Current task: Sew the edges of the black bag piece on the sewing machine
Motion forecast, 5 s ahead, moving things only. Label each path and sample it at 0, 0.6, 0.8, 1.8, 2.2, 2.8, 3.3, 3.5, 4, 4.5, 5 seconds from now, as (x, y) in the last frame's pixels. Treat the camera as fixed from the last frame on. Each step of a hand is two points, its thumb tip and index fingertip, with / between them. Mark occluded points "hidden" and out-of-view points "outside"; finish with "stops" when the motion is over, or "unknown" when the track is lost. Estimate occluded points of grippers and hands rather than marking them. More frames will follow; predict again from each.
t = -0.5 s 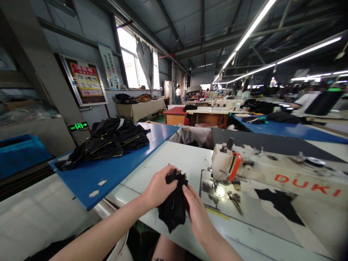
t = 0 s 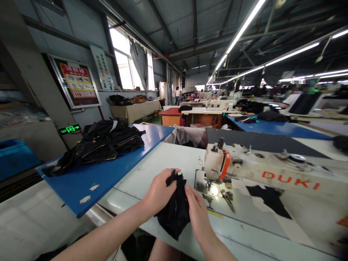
black fabric bag piece: (175, 209) (176, 218) (179, 219) (179, 220) (176, 221) (176, 221) (177, 223) (177, 222) (177, 212) (179, 215) (178, 208)
left hand: (173, 182)/(181, 172) (182, 186)/(190, 183) (182, 188)/(188, 186) (183, 193)/(191, 195) (186, 196)/(187, 197) (188, 197)/(190, 193) (188, 197)/(187, 194) (188, 196)/(187, 194) (194, 190)/(194, 188) (197, 193)/(196, 192) (196, 190)/(196, 188)
right hand: (186, 186)/(178, 186) (190, 190)/(183, 191) (193, 194)/(189, 196) (194, 195)/(192, 200) (194, 196)/(192, 202) (193, 196)/(193, 202) (194, 196)/(193, 200) (195, 196)/(194, 199) (193, 198)/(192, 200) (197, 198)/(196, 202) (235, 201)/(230, 200)

